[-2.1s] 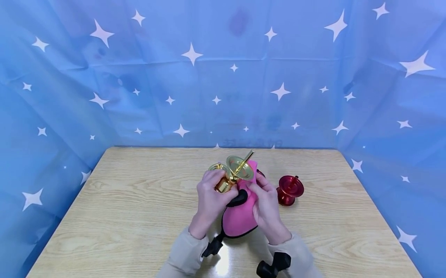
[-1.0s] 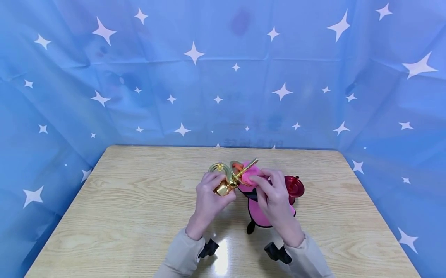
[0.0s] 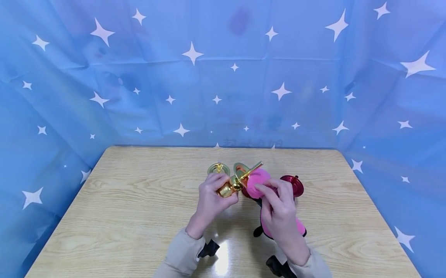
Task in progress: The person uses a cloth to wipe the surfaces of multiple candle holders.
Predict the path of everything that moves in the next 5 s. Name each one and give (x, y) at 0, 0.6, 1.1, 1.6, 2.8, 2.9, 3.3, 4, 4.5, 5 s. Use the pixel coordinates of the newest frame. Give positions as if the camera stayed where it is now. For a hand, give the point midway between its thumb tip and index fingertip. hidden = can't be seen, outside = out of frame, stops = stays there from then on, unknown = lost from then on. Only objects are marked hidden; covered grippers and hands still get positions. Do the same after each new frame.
gold candle holder: (235, 183) (246, 198) (239, 186) (236, 190) (237, 181) (239, 181) (235, 179) (235, 177) (237, 178) (240, 180)
pink cloth with black trim: (263, 201) (272, 197) (275, 213) (257, 212) (251, 212) (247, 215) (241, 213) (245, 217) (245, 217) (250, 214)
left hand: (239, 189) (250, 202) (242, 193) (243, 190) (242, 187) (244, 187) (243, 184) (243, 184) (243, 185) (246, 188)
right hand: (269, 188) (274, 177) (282, 187) (259, 190) (273, 188) (268, 189) (253, 193) (256, 196) (259, 195) (259, 185)

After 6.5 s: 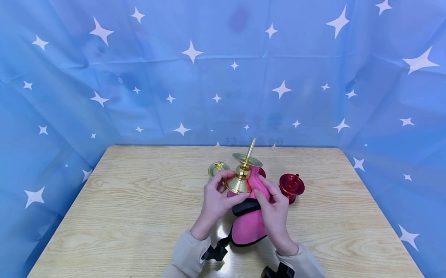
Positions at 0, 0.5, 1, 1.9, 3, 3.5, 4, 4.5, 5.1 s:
gold candle holder: (243, 171) (246, 167) (249, 164) (248, 171) (241, 167) (246, 170) (244, 172) (248, 175) (242, 169)
pink cloth with black trim: (249, 208) (246, 205) (246, 202) (254, 204) (257, 208) (257, 219) (257, 216) (257, 214) (247, 224)
left hand: (247, 184) (242, 180) (243, 178) (243, 186) (237, 182) (240, 185) (238, 186) (243, 189) (241, 181)
right hand: (263, 183) (263, 181) (263, 178) (259, 175) (259, 189) (260, 189) (260, 195) (265, 185) (258, 190)

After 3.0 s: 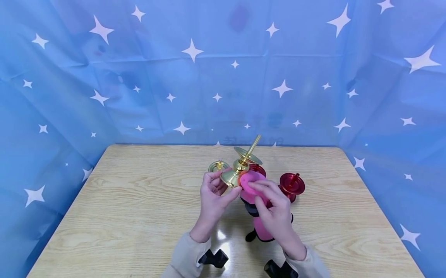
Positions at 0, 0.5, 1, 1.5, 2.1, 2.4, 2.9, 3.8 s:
gold candle holder: (241, 166) (246, 169) (245, 171) (249, 174) (243, 168) (240, 171) (230, 180) (190, 171)
pink cloth with black trim: (258, 207) (258, 218) (258, 216) (258, 213) (248, 223) (248, 222) (248, 222) (281, 221)
left hand: (237, 182) (241, 184) (238, 185) (244, 188) (241, 180) (241, 182) (241, 179) (200, 176)
right hand: (260, 189) (261, 188) (261, 195) (265, 184) (259, 190) (257, 190) (256, 191) (300, 194)

